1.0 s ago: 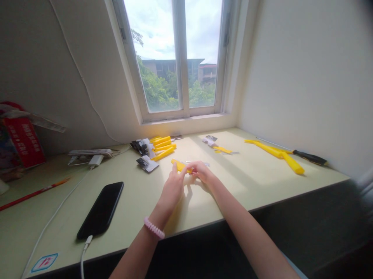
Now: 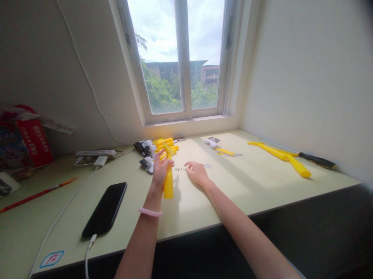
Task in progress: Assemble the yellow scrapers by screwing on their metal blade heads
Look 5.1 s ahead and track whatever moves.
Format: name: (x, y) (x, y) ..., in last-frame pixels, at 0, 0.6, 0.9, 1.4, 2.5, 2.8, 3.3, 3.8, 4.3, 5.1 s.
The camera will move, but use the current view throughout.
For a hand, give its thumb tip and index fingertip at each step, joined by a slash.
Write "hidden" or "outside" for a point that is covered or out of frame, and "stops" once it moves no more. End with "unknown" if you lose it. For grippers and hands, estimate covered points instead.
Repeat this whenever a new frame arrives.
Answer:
yellow scraper: (168, 172) (168, 179) (171, 181) stops
small clear-handled screwdriver: (207, 166) (207, 166) (207, 166) (207, 166) (195, 158) (195, 159) (194, 159) (198, 159) stops
left hand: (173, 162)/(167, 150) (172, 168)/(168, 158) (177, 171)/(175, 160) (179, 172)/(178, 161) (175, 168)/(170, 161) (175, 168)/(171, 161) stops
right hand: (188, 169)/(184, 168) (183, 167)/(181, 171) (187, 162)/(187, 164) (186, 166)/(187, 166) (198, 155)/(197, 157) (196, 156)/(195, 158) (196, 157)/(195, 159) (202, 153)/(199, 155) (198, 155)/(201, 159) (201, 154)/(201, 159)

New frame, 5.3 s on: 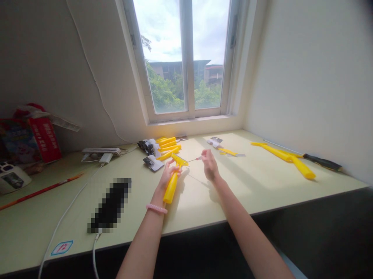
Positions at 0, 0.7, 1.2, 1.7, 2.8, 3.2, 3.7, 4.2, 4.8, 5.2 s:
small clear-handled screwdriver: (200, 158) (199, 158) (200, 158) (199, 158) (198, 159) (198, 158) (198, 159) (206, 155) (184, 164) (196, 158)
left hand: (180, 168)/(175, 159) (180, 168)/(177, 160) (180, 169)/(177, 159) (180, 168)/(177, 159) (179, 168)/(177, 158) (179, 168)/(176, 159) (178, 167)/(174, 158) (172, 164)/(166, 157) (168, 165)/(160, 159) (173, 165)/(167, 157)
right hand: (204, 155)/(201, 157) (201, 156)/(200, 156) (203, 155)/(200, 157) (201, 156)/(200, 157) (196, 157)/(202, 161) (198, 156)/(200, 158) (198, 154)/(202, 160) (201, 158)/(201, 158) (181, 169)/(182, 169) (188, 160)/(189, 161)

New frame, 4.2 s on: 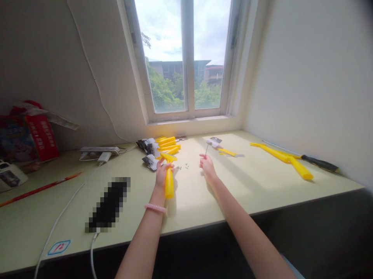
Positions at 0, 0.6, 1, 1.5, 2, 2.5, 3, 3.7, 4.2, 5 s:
yellow scraper: (169, 175) (167, 175) (169, 176) (175, 181) (176, 182) (176, 182) (172, 177) (173, 179) stops
small clear-handled screwdriver: (206, 155) (183, 163) (196, 158) (192, 157) (192, 157) (193, 155) (198, 151) (197, 156) stops
left hand: (172, 164)/(165, 157) (167, 165)/(159, 159) (172, 165)/(167, 157) (182, 170)/(182, 158) (184, 171)/(183, 160) (185, 173)/(185, 161) (176, 167)/(173, 159) (180, 170)/(178, 159) stops
right hand: (200, 158)/(200, 158) (180, 169)/(181, 168) (188, 159)/(188, 161) (184, 160)/(185, 160) (184, 160)/(185, 161) (184, 161)/(188, 160) (198, 153)/(198, 152) (197, 153)/(202, 153) (195, 154)/(199, 155) (200, 153)/(197, 155)

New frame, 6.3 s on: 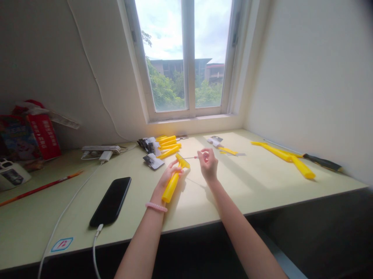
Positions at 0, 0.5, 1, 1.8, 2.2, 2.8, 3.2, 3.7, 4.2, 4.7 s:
left hand: (181, 170)/(179, 158) (181, 170)/(179, 158) (181, 170)/(180, 159) (182, 170)/(180, 158) (182, 170)/(180, 159) (183, 171)/(182, 159) (183, 170)/(182, 158) (183, 170)/(182, 159) (183, 169)/(182, 158) (180, 161)/(178, 154)
right hand: (200, 152)/(201, 154) (199, 152)/(201, 155) (199, 152)/(201, 156) (202, 154)/(201, 155) (200, 152)/(199, 153) (200, 151)/(201, 157) (200, 152)/(200, 155) (199, 152)/(199, 154) (204, 150)/(202, 151) (204, 161)/(203, 160)

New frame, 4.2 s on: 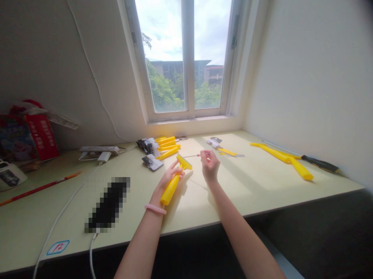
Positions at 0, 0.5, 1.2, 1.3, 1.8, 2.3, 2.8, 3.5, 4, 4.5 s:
yellow scraper: (175, 181) (173, 173) (175, 168) (177, 170) (176, 170) (176, 174) (171, 173) (174, 183) (170, 182) (169, 179)
black and white cardboard blade sleeve: hidden hidden (177, 137) (177, 137) (188, 143) (204, 151) (202, 155) (188, 170) (184, 164) (182, 161)
black and white cardboard blade sleeve: hidden hidden (177, 141) (177, 141) (189, 147) (204, 154) stops
left hand: (182, 171)/(181, 160) (179, 163)/(178, 155) (177, 162)/(171, 158) (178, 163)/(170, 161) (180, 163)/(177, 157) (179, 163)/(177, 158) (173, 161)/(171, 158) (180, 161)/(180, 156) (172, 162)/(168, 156) (169, 162)/(164, 158)
right hand: (203, 151)/(201, 152) (203, 163)/(202, 161) (182, 141)/(180, 135) (181, 140)/(178, 136) (195, 147)/(194, 149) (213, 151)/(212, 153) (204, 152)/(206, 151) (190, 164)/(192, 165) (193, 164)/(194, 159) (193, 166)/(195, 156)

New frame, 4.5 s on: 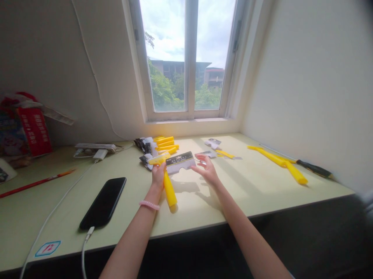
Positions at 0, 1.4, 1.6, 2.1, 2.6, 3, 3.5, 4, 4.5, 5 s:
yellow scraper: (166, 180) (161, 176) (161, 176) (165, 172) (170, 172) (175, 171) (198, 182) (191, 182) (187, 168) (163, 156)
black and white cardboard blade sleeve: (180, 162) (185, 179) (180, 180) (180, 177) (178, 175) (179, 176) (184, 169) (177, 170) (173, 166) (153, 164)
left hand: (167, 162)/(162, 158) (150, 162)/(150, 162) (153, 161)/(152, 160) (160, 157)/(162, 154) unknown
right hand: (192, 167)/(194, 157) (194, 173)/(194, 177) (191, 176)/(190, 180) (188, 174)/(189, 181) (188, 174)/(188, 180) (189, 172)/(184, 174) (193, 166)/(190, 166) (192, 182)/(187, 161) (197, 173)/(189, 170) (202, 167)/(195, 165)

